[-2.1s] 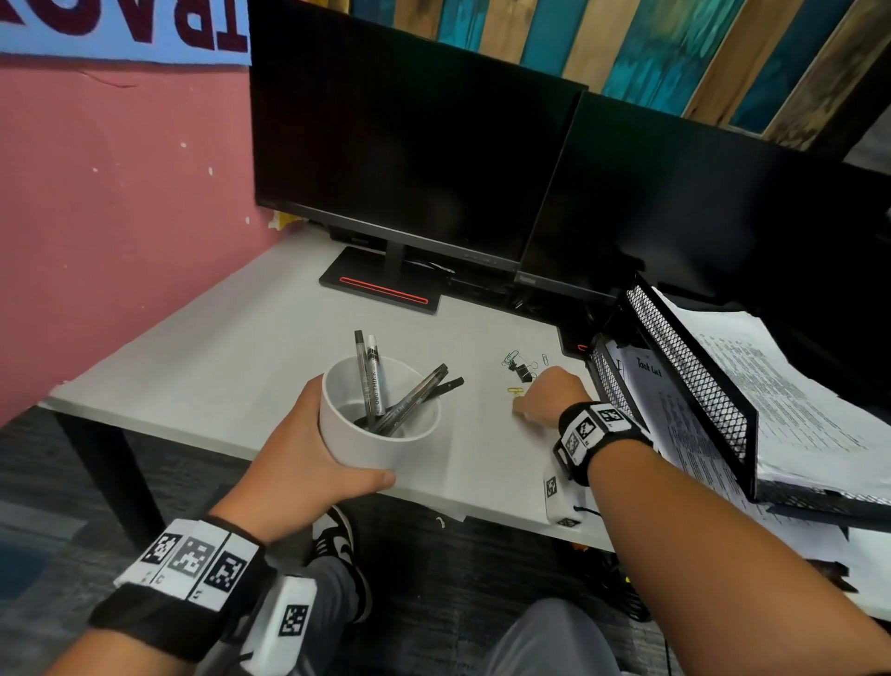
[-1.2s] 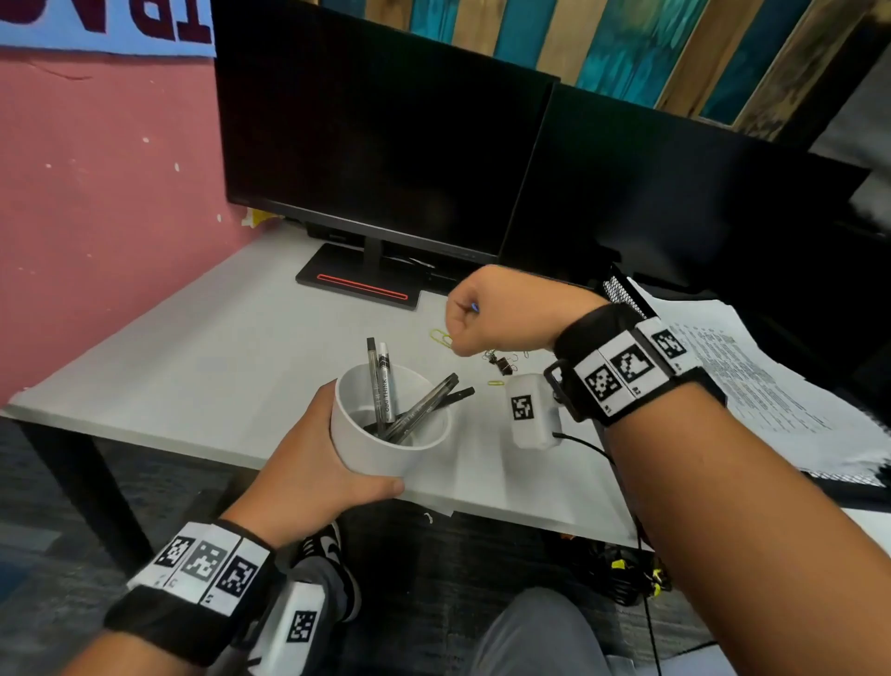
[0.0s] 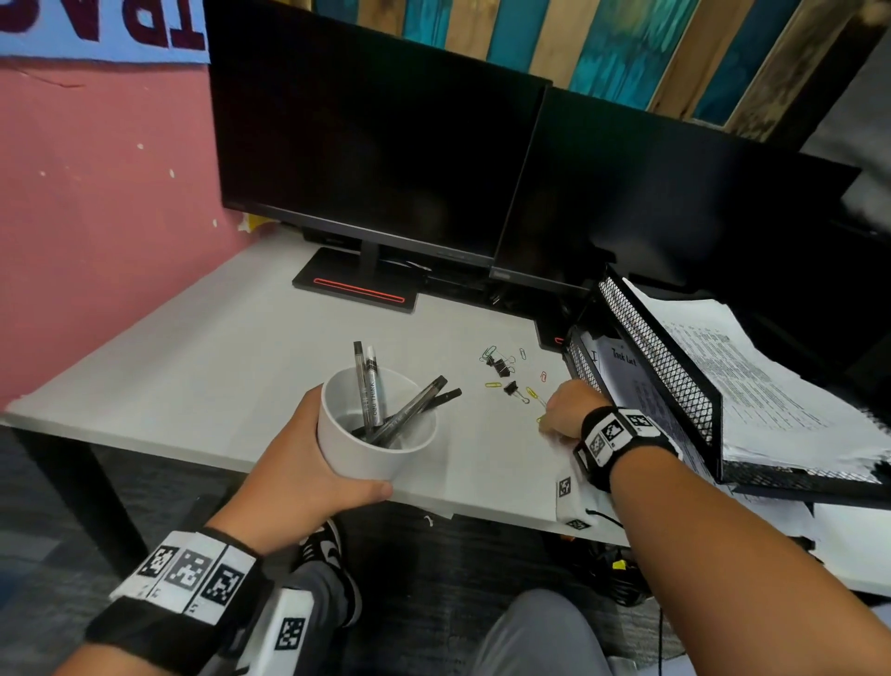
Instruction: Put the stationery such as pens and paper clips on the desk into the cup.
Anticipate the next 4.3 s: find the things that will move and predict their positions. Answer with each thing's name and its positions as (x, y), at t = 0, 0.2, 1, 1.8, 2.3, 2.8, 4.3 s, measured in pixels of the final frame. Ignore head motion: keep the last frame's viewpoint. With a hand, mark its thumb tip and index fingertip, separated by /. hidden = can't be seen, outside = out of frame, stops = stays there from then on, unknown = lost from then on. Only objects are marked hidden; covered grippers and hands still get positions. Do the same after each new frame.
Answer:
white cup with pens: (377, 425) (376, 425) (380, 430) (382, 427) (371, 421) (368, 422) (358, 422)
left hand: (386, 494)/(364, 396) (387, 493)/(365, 395) (389, 498)/(365, 399) (394, 496)/(369, 397) (382, 492)/(358, 394) (380, 491)/(355, 392) (369, 491)/(344, 393)
right hand: (546, 433)/(554, 428) (563, 410)/(560, 419) (517, 419)/(530, 415) (460, 296)/(448, 299) (557, 405)/(554, 390) (540, 415)/(548, 412) (527, 393)/(541, 393)

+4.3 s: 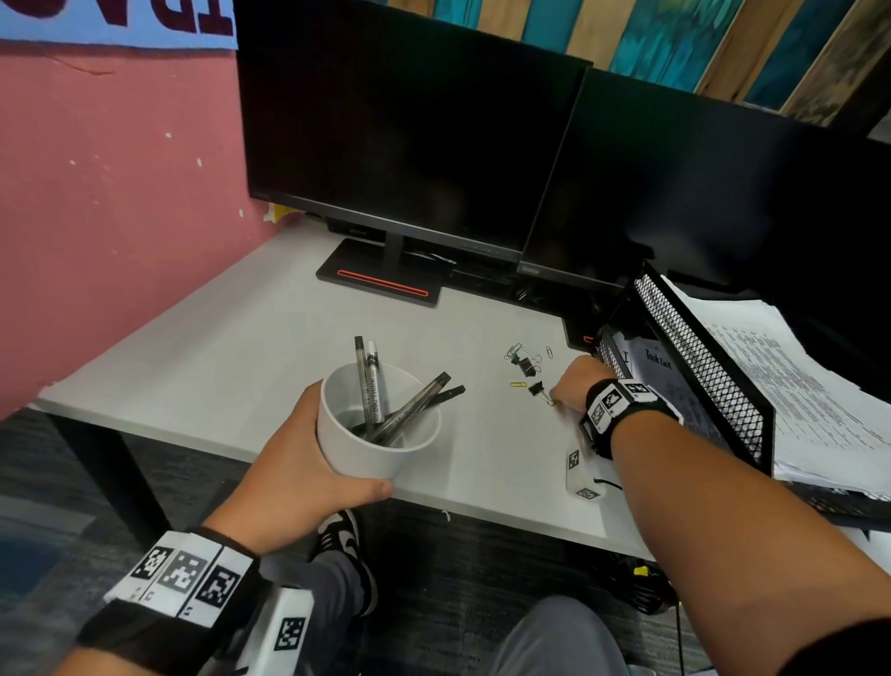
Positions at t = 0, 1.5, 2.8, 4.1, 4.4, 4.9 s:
white cup with pens: (379, 422) (406, 434) (387, 429) (386, 423) (403, 433) (403, 432)
left hand: (389, 494)/(366, 391) (419, 505)/(394, 396) (400, 499)/(373, 396) (395, 496)/(371, 393) (416, 509)/(391, 399) (415, 506)/(392, 399)
right hand: (554, 394)/(569, 395) (487, 359)/(490, 358) (508, 396)/(504, 384) (562, 397)/(574, 396) (503, 337)/(508, 343) (494, 315)/(481, 311)

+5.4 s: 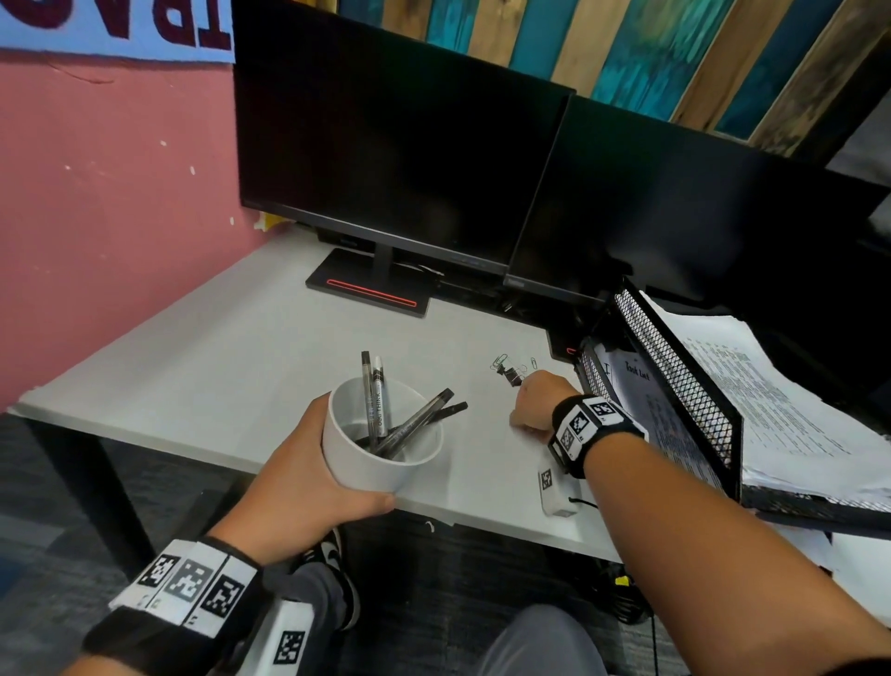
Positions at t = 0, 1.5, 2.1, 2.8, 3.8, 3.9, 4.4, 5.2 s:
white cup with pens: (381, 436) (369, 426) (391, 439) (390, 441) (404, 439) stops
black binder clip: (512, 378) (512, 378) (512, 378) (512, 378) (512, 378) (512, 378) (527, 414) hidden
left hand: (390, 508)/(369, 408) (380, 497)/(355, 393) (402, 514)/(377, 406) (398, 513)/(377, 411) (418, 511)/(393, 404) (414, 511)/(389, 405) stops
right hand: (521, 422)/(525, 422) (515, 371)/(506, 373) (535, 380)/(533, 379) (539, 389)/(541, 397) (436, 350)/(426, 358) (460, 334)/(449, 339) (536, 415)/(521, 413) (413, 351)/(402, 337)

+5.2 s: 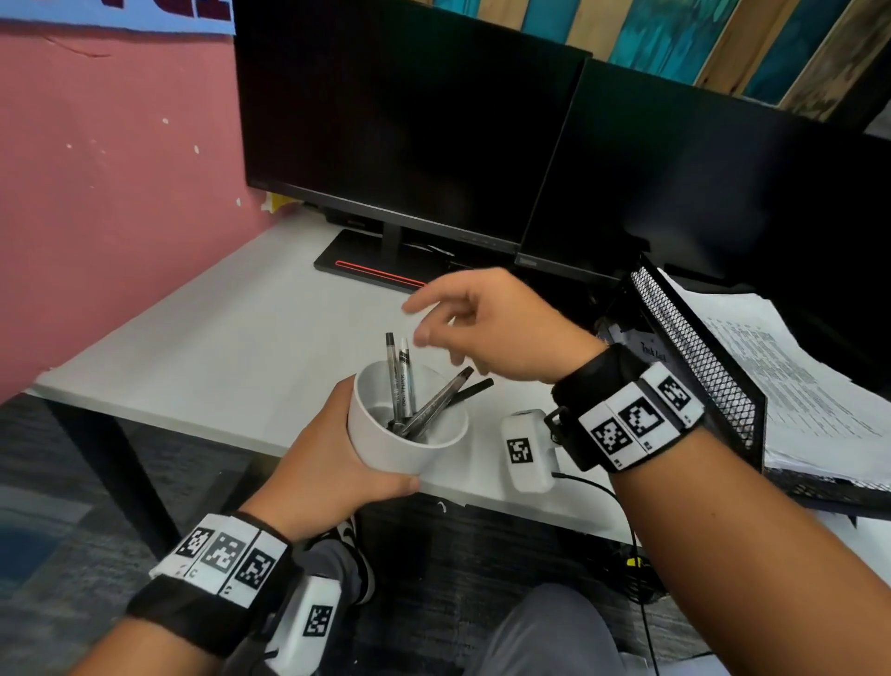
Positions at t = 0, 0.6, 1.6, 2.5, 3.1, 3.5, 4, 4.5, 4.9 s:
white cup with pens: (408, 418) (381, 408) (371, 408) (403, 420) (379, 400) (384, 397) (387, 414) (405, 415) (409, 427)
left hand: (420, 489)/(393, 384) (396, 477)/(369, 378) (385, 477)/(358, 380) (412, 491)/(392, 390) (392, 468)/(363, 366) (396, 467)/(370, 368) (400, 487)/(376, 381) (416, 488)/(393, 382) (422, 505)/(400, 390)
right hand: (421, 329)/(410, 315) (504, 362)/(510, 365) (519, 367)/(541, 363) (424, 352)/(414, 357) (534, 349)/(536, 335) (536, 358)/(534, 367) (535, 359)/(537, 358) (537, 361)/(528, 362) (524, 399)/(520, 384)

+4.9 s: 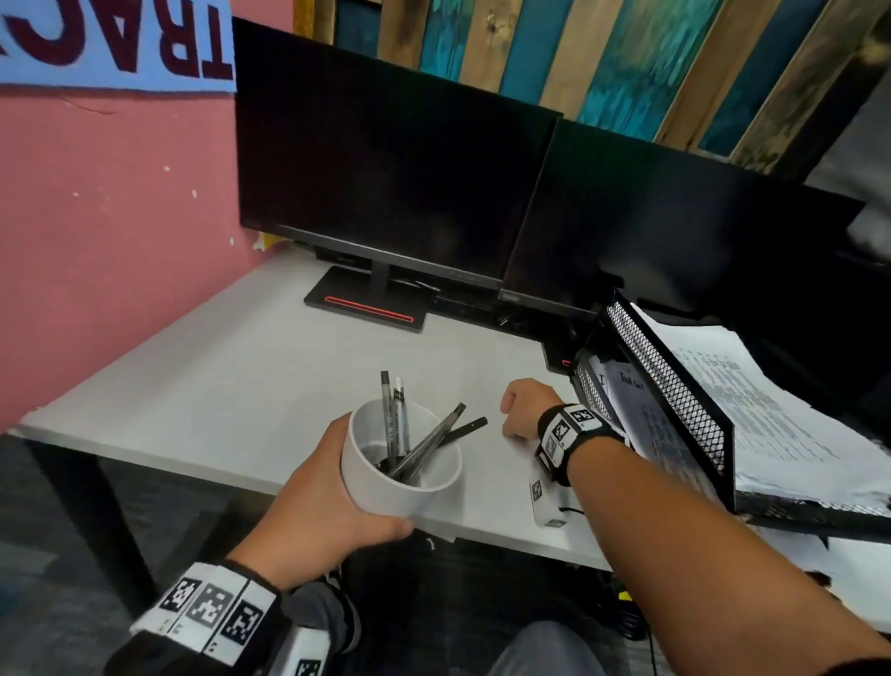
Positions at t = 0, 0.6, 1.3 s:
white cup with pens: (401, 460) (405, 446) (442, 392)
left hand: (414, 538)/(392, 424) (421, 516)/(396, 414) (409, 473)/(370, 374)
right hand: (510, 430)/(506, 415) (418, 401)/(445, 329) (427, 389)/(471, 332)

